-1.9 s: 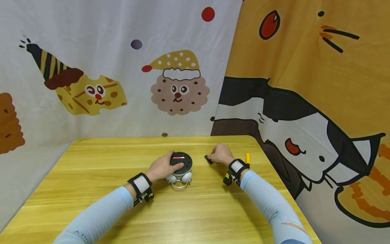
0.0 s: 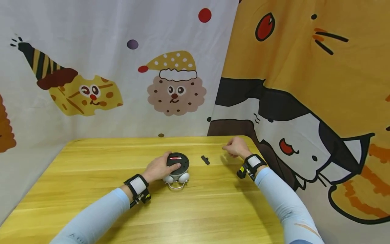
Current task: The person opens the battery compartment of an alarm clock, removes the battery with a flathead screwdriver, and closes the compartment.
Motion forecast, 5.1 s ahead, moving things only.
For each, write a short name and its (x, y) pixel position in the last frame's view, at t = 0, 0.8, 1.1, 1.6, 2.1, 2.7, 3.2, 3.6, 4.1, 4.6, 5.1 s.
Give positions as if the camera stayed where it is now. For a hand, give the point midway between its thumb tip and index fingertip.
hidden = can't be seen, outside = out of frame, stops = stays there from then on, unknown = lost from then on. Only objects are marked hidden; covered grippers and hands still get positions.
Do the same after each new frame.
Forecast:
yellow-handled screwdriver: (245, 164) (245, 164) (245, 164) (245, 164) (243, 171) (245, 170) (245, 169) (242, 156) (239, 155) (235, 153) hidden
right hand: (228, 151) (245, 154) (248, 156) (249, 159) (249, 162) (247, 161) (246, 159) (245, 155) (243, 153) (238, 152) (238, 150)

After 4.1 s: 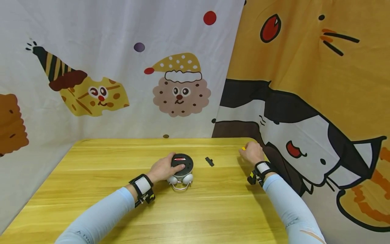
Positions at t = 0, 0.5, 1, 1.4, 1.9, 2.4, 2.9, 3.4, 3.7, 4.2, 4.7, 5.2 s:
yellow-handled screwdriver: (244, 149) (240, 148) hidden hidden hidden (234, 139) (231, 136) (226, 143) (225, 143) (218, 143) (212, 143) (206, 145)
right hand: (247, 153) (242, 152) (242, 149) (240, 146) (235, 143) (232, 141) (228, 136) (225, 134) (223, 133) (218, 133) (211, 134) (205, 137)

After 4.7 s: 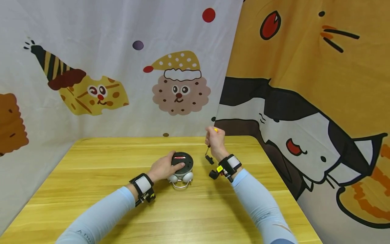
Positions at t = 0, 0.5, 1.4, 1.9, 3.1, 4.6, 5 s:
yellow-handled screwdriver: (211, 141) (206, 143) (198, 146) (194, 148) (194, 140) (194, 147) (194, 148)
right hand: (210, 133) (205, 136) (198, 137) (195, 139) (188, 140) (195, 138) (197, 138)

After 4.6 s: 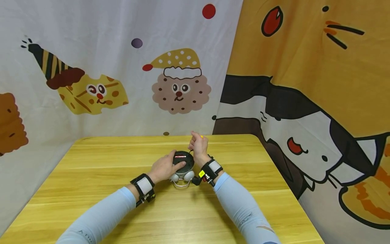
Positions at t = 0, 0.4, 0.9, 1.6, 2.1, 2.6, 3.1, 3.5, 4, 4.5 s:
right hand: (196, 138) (198, 138) (199, 138) (203, 138) (207, 139) (208, 139) (207, 138) (208, 138) (208, 137) (209, 134)

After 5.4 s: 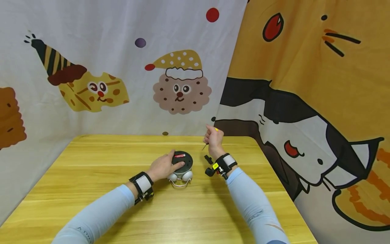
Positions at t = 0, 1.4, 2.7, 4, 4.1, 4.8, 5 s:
yellow-handled screwdriver: (210, 140) (218, 140) hidden (219, 155) (219, 155) (221, 155) hidden
right hand: (211, 131) (216, 142) (220, 146) (218, 156) (218, 157) (218, 156) (216, 152)

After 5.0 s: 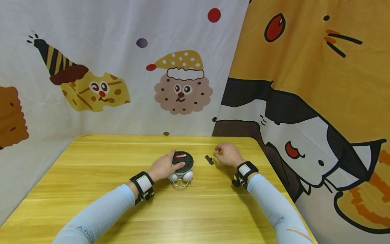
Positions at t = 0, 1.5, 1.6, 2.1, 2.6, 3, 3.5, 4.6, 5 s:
right hand: (217, 153) (192, 156) (191, 157) (188, 160) (187, 159) (186, 157) (186, 156) (182, 154) (183, 152)

